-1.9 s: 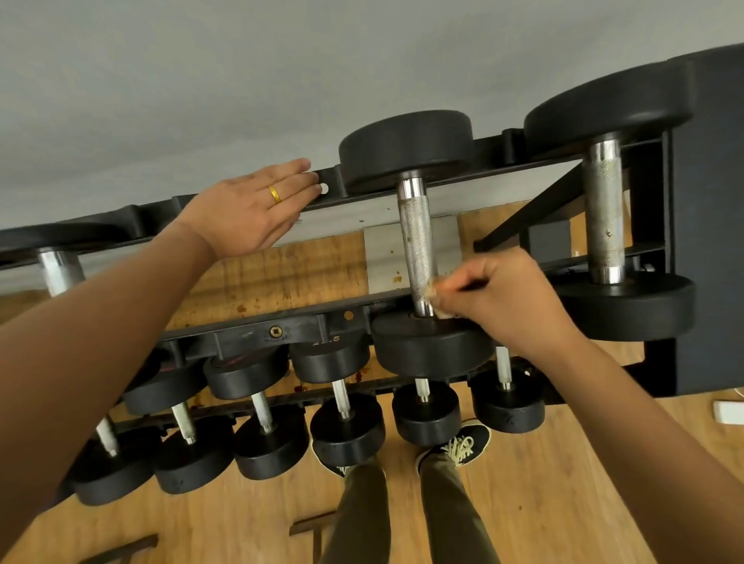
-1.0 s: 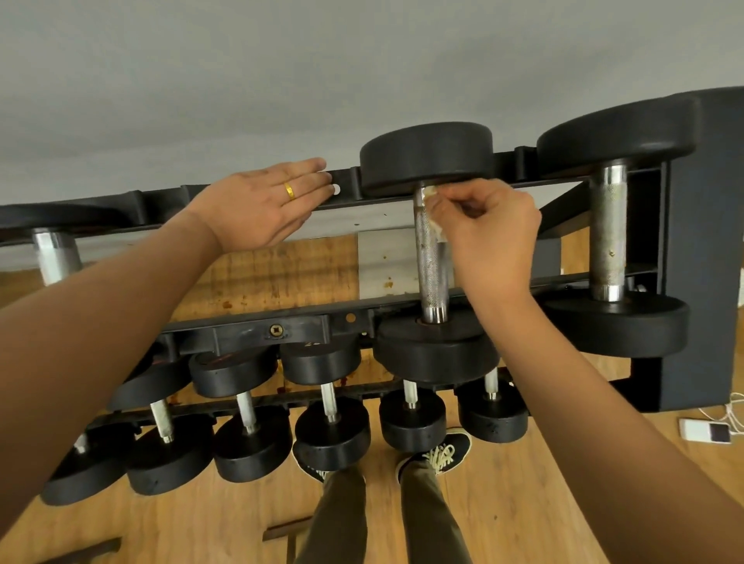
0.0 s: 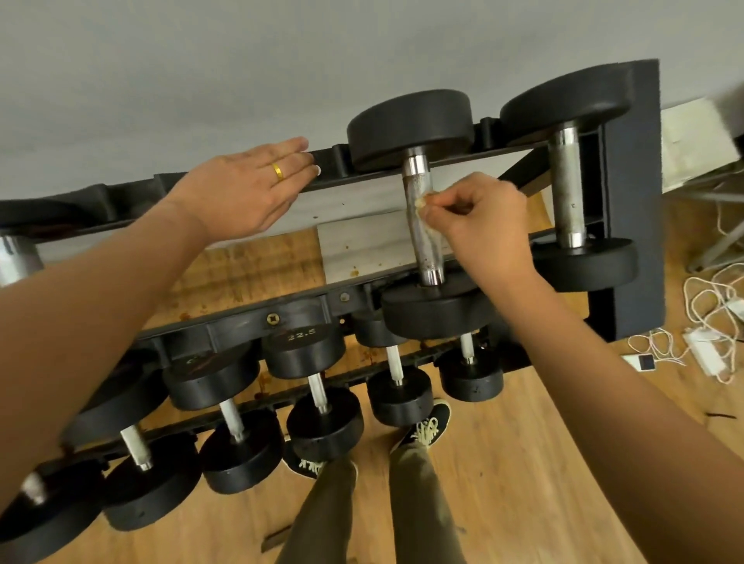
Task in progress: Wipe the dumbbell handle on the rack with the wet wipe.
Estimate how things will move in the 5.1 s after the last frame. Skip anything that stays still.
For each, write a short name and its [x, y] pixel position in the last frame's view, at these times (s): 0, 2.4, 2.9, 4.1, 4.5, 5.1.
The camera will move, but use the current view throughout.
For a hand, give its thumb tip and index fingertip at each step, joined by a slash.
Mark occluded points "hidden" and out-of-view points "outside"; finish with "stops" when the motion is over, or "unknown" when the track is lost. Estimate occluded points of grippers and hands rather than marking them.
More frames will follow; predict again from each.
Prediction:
small stained wet wipe: [422, 206] hidden [411, 229] hidden hidden hidden
left hand: [293, 185]/[304, 153] [284, 220]/[301, 165] stops
right hand: [425, 206]/[429, 207] [448, 264]/[414, 272] [452, 257]/[413, 243] [408, 248]/[380, 197] [407, 279]/[394, 246] [400, 232]/[387, 194]

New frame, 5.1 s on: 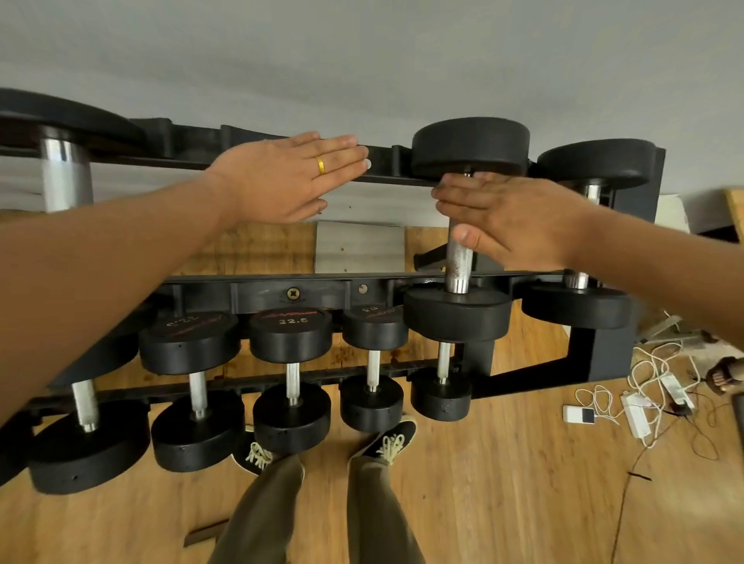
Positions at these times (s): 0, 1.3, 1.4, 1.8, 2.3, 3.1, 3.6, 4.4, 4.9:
small stained wet wipe: hidden [626, 218] [640, 225] [610, 218] [604, 214] [592, 210] [599, 207] stops
left hand: [327, 202]/[362, 157] [533, 199]/[510, 185] [534, 203]/[498, 189] [513, 190]/[507, 176] [519, 190]/[517, 174] stops
right hand: [454, 235]/[436, 201] [632, 235]/[630, 201] [645, 234]/[643, 204] [619, 217]/[609, 203] [603, 216]/[604, 204] [588, 215]/[598, 200] [593, 218]/[597, 197] [587, 209]/[591, 194] [594, 206]/[592, 193]

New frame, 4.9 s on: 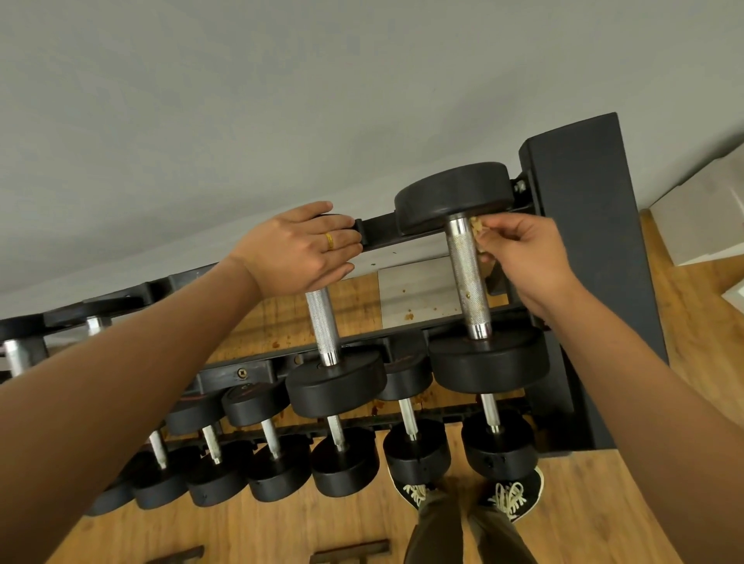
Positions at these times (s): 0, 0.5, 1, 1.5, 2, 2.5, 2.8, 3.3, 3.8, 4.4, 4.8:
small stained wet wipe: [479, 233] [484, 263] [487, 273] [493, 301] [474, 229] [477, 253] [489, 311] [491, 316] [471, 246] [486, 316] [485, 312]
right hand: [479, 235]/[468, 223] [484, 254]/[475, 246] [489, 269]/[479, 257] [495, 303]/[486, 292] [481, 230]/[475, 216] [480, 247]/[471, 239] [491, 314]/[484, 309] [495, 319]/[489, 312] [476, 250]/[470, 239] [487, 316]/[483, 309] [483, 315]/[481, 306]

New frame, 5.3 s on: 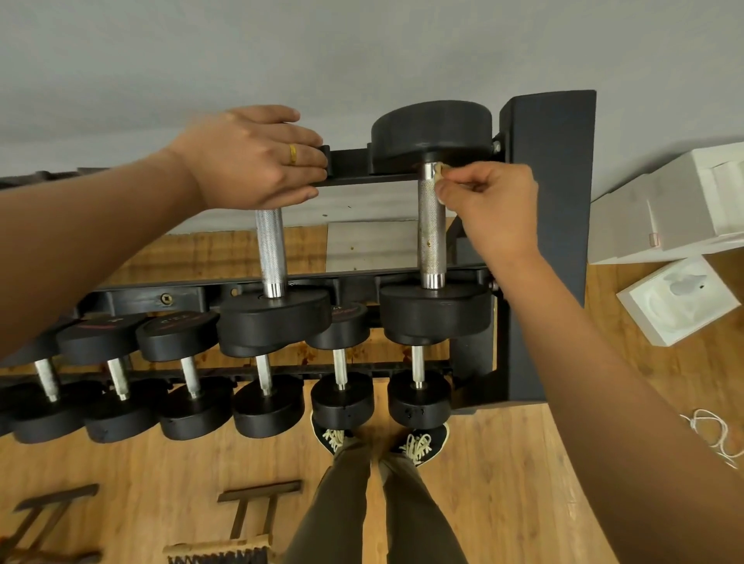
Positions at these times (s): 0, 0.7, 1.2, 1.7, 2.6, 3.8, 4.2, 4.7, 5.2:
small stained wet wipe: [439, 177] [433, 256] [439, 271] hidden hidden [423, 265] hidden hidden hidden
left hand: [315, 181]/[321, 158] [314, 181]/[319, 158] [312, 181]/[316, 161] [315, 162]/[314, 146] [320, 159]/[319, 141] [318, 158]/[318, 141] [318, 157]/[317, 141] [317, 156]/[315, 141] [312, 155]/[309, 143]
right hand: [439, 185]/[441, 173] [437, 260]/[435, 256] [442, 271]/[439, 267] [465, 192]/[438, 175] [472, 233]/[423, 208] [445, 259]/[413, 244] [464, 260]/[416, 273] [469, 236]/[415, 244] [468, 206]/[420, 208]

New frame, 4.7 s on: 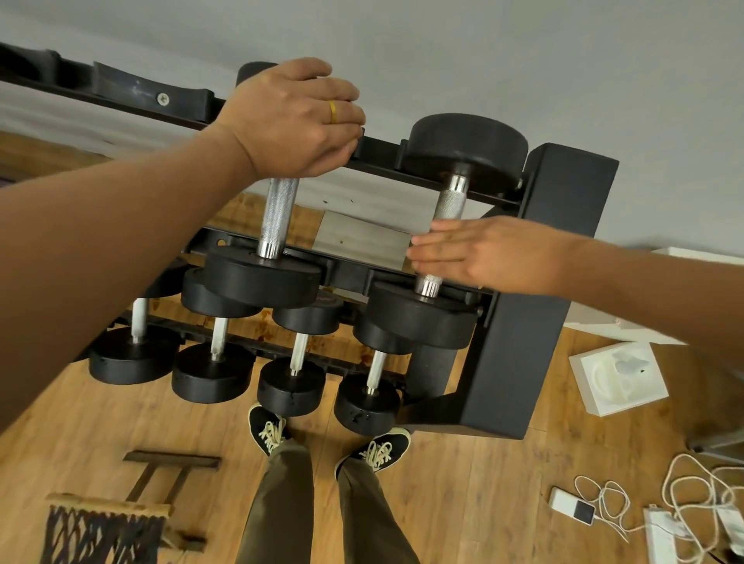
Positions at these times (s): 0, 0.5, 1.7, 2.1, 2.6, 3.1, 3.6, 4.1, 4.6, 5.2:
small stained wet wipe: hidden hidden hidden hidden hidden hidden [436, 299] [398, 396] [391, 364] [397, 354]
left hand: [357, 132]/[358, 118] [352, 130]/[350, 118] [301, 304]/[319, 280] [299, 302]/[317, 280] [297, 303]/[317, 281] [298, 303]/[319, 279] [295, 309]/[316, 285] [292, 379]/[312, 366] [305, 345]/[326, 326] [310, 341]/[329, 322]
right hand: [472, 256]/[420, 249] [481, 228]/[435, 215] [456, 265]/[421, 260] [462, 224]/[426, 217] [463, 292]/[412, 281] [460, 289]/[408, 273] [461, 322]/[454, 290] [414, 416]/[413, 395] [400, 372]/[397, 360] [399, 355]/[401, 348]

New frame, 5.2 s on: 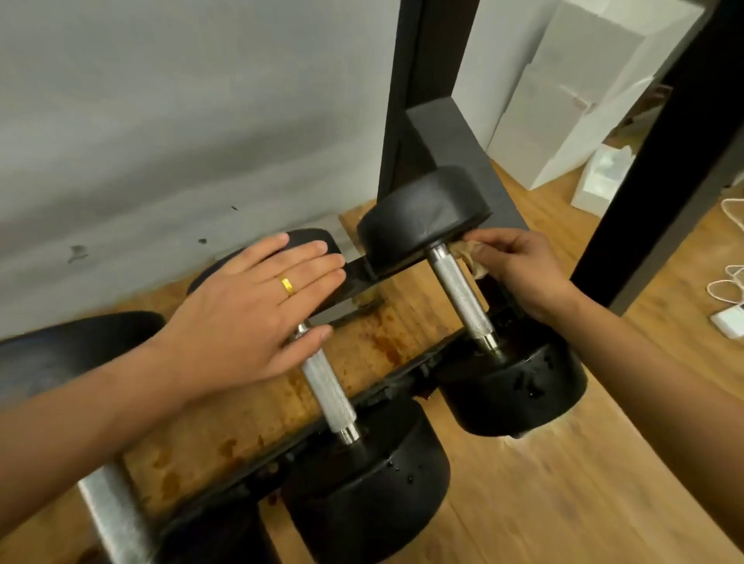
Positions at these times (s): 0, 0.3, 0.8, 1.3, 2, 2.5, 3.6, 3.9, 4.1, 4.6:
small stained wet wipe: [467, 254] [466, 263] [464, 262] [463, 264] [463, 262] [463, 267] [490, 283] [457, 258] [469, 274] [482, 300]
left hand: [329, 321]/[332, 262] [332, 322]/[334, 261] [338, 319]/[337, 262] [343, 310]/[336, 261] [343, 307]/[336, 261] stops
right hand: [473, 250]/[465, 240] [463, 260]/[455, 248] [456, 261]/[451, 255] [451, 254]/[451, 251] [459, 259]/[445, 247] [458, 265]/[449, 254] [490, 282]/[482, 273] [456, 255]/[450, 245] [463, 278]/[460, 272] [475, 295]/[473, 289]

